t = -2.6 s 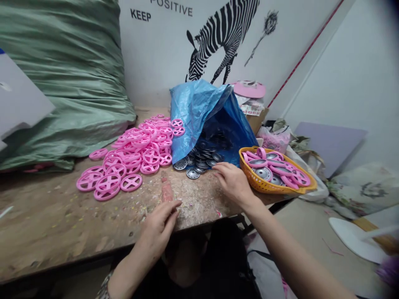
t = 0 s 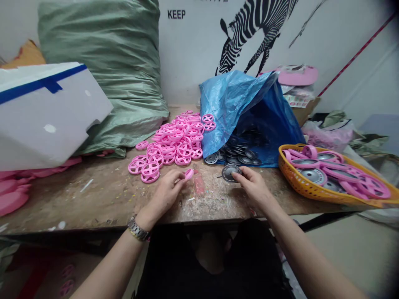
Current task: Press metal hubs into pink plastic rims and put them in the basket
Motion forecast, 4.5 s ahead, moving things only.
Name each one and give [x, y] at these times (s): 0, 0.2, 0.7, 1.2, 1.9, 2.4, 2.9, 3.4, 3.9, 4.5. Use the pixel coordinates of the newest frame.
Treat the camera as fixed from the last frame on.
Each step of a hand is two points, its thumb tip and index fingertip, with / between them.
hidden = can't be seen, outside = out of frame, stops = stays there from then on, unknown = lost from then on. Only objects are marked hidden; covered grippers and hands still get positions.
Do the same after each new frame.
round metal hub: [231, 173] [229, 178] [227, 189] [224, 192] [222, 201] [222, 208] [225, 203] [228, 203] [278, 176] [300, 154]
pink plastic rim: [188, 174] [199, 182] [210, 194] [213, 193] [220, 199] [222, 205] [225, 201] [228, 202] [276, 176] [299, 156]
left hand: [187, 178]/[187, 182] [193, 180]/[191, 182] [209, 202]/[211, 204] [212, 201]/[208, 180] [222, 206]/[223, 197] [221, 205]/[225, 207] [226, 208]/[227, 196] [225, 209]/[226, 196] [223, 210]/[220, 191] [216, 207]/[218, 197]
right hand: [231, 172]/[233, 177] [230, 177]/[228, 180] [228, 188]/[225, 187] [226, 191]/[228, 187] [223, 200]/[222, 190] [223, 206]/[220, 207] [227, 197]/[225, 200] [228, 207]/[227, 202] [279, 174]/[276, 167] [307, 153]/[302, 151]

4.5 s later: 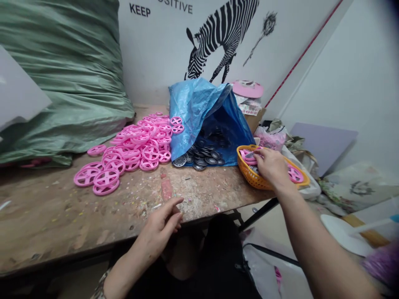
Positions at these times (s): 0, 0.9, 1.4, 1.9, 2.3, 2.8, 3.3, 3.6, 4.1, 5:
round metal hub: hidden [181, 162] [189, 171] [192, 182] [193, 182] [184, 199] [183, 204] [189, 204] [200, 193] [187, 209]
pink plastic rim: hidden hidden hidden [143, 151] [165, 180] [173, 203] [179, 209] [184, 211] [179, 199] [187, 205]
left hand: [181, 212]/[185, 201] [166, 199]/[170, 191] [153, 167]/[148, 158] [156, 160]/[152, 152] [171, 184]/[167, 173] [178, 209]/[180, 189] [184, 213]/[186, 192] [184, 215]/[187, 193] [177, 199]/[182, 195] [186, 209]/[191, 205]
right hand: [256, 154]/[253, 152] [177, 164]/[185, 159] [190, 170]/[190, 173] [194, 181]/[190, 180] [197, 183]/[193, 179] [197, 201]/[182, 195] [193, 207]/[185, 192] [188, 203]/[191, 198] [201, 194]/[205, 195] [189, 211]/[191, 207]

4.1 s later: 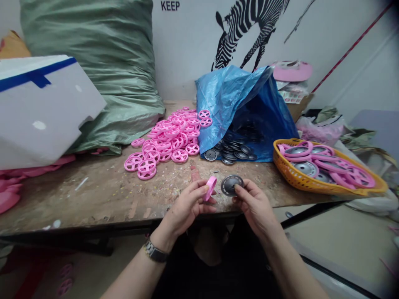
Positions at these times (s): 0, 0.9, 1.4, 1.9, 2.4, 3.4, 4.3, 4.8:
round metal hub: [232, 185] [219, 198] [222, 203] [219, 200] [225, 198] [299, 141] hidden hidden
pink plastic rim: [210, 188] [219, 195] [222, 200] [219, 199] [225, 197] [297, 141] hidden hidden
left hand: [210, 188]/[212, 185] [218, 198]/[221, 195] [219, 198]/[221, 204] [221, 203]/[223, 193] [222, 201]/[224, 191] [212, 202]/[217, 195] [209, 196]/[215, 193] [211, 194]/[215, 191]
right hand: [234, 185]/[236, 188] [220, 201]/[222, 197] [223, 205]/[224, 204] [226, 194]/[223, 198] [226, 199]/[226, 197] [300, 137]/[300, 139] [242, 154]/[238, 155] [246, 155]/[243, 154]

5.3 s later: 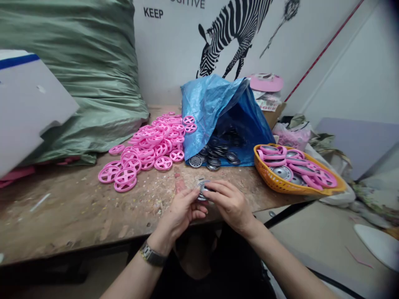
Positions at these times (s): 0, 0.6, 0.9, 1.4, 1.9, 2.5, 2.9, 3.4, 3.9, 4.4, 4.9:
round metal hub: [204, 188] [217, 182] [223, 181] [223, 184] [217, 185] [209, 201] [210, 207] [214, 208] [213, 205] [304, 168] [297, 174]
pink plastic rim: hidden hidden hidden [157, 161] [188, 175] [208, 199] [210, 204] [214, 206] [213, 203] [304, 167] [298, 173]
left hand: [200, 188]/[203, 193] [202, 190]/[204, 194] [193, 177]/[192, 172] [170, 163]/[166, 164] [186, 172]/[184, 177] [204, 200]/[208, 197] [209, 207]/[212, 209] [213, 215]/[216, 199] [210, 212]/[212, 194] [200, 202]/[200, 191] [200, 196]/[197, 188]
right hand: [213, 196]/[202, 193] [217, 185]/[220, 188] [224, 183]/[227, 186] [223, 185]/[225, 186] [219, 186]/[220, 188] [211, 200]/[210, 192] [212, 212]/[212, 209] [215, 206]/[216, 205] [217, 208]/[215, 201] [306, 169]/[303, 160] [305, 173]/[300, 165]

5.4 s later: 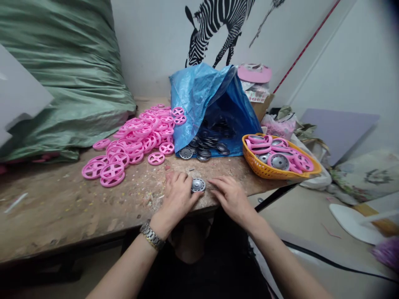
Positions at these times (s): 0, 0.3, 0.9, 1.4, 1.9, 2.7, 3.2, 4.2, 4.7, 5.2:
round metal hub: [197, 185] [196, 185] [201, 186] [200, 183] [198, 188] [202, 188] [205, 195] [199, 202] [200, 206] [201, 210]
pink plastic rim: [156, 159] [156, 159] [157, 160] [185, 183] [185, 194] [177, 189] [192, 200] [197, 201] [199, 204] [201, 207]
left hand: [201, 192]/[194, 183] [200, 189]/[198, 184] [157, 165]/[157, 166] [179, 189]/[183, 188] [185, 196]/[183, 184] [173, 193]/[176, 196] [181, 204]/[192, 200] [197, 206]/[200, 197] [198, 208]/[202, 201] [199, 205]/[204, 208]
right hand: [213, 190]/[206, 183] [203, 186]/[194, 182] [205, 186]/[204, 189] [201, 181]/[201, 184] [197, 188]/[199, 187] [204, 187]/[202, 185] [209, 194]/[207, 192] [202, 205]/[196, 196] [204, 203]/[198, 200] [204, 205]/[202, 210]

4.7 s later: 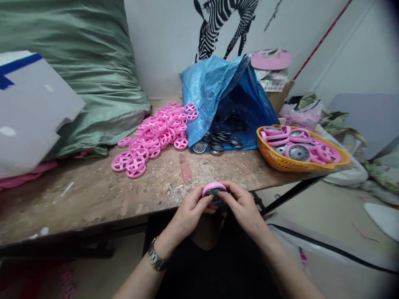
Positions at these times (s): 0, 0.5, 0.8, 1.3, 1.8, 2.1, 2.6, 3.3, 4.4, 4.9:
round metal hub: [214, 194] [216, 198] [215, 195] [240, 192] [326, 153] [321, 152] [326, 152] stops
pink plastic rim: [214, 192] [216, 195] [215, 193] [239, 190] [325, 151] [319, 152] [324, 152] stops
round metal hub: hidden hidden hidden hidden hidden hidden hidden [222, 152] [226, 158] [222, 162]
pink plastic rim: hidden hidden hidden hidden hidden hidden hidden hidden [169, 141] [191, 159]
left hand: [213, 195]/[217, 190] [214, 192]/[218, 196] [218, 199]/[218, 187] [226, 201]/[223, 181] [217, 201]/[222, 192] [216, 198]/[222, 194] [217, 155]/[215, 152] [213, 159]/[217, 161] [178, 148]/[181, 150] [191, 159]/[190, 162]
right hand: [218, 191]/[213, 189] [219, 193]/[217, 197] [220, 194]/[218, 193] [243, 188]/[240, 185] [334, 142]/[325, 144] [325, 149]/[319, 146] [280, 161]/[271, 156] [242, 175]/[234, 174] [228, 154]/[230, 155] [223, 161]/[227, 167]

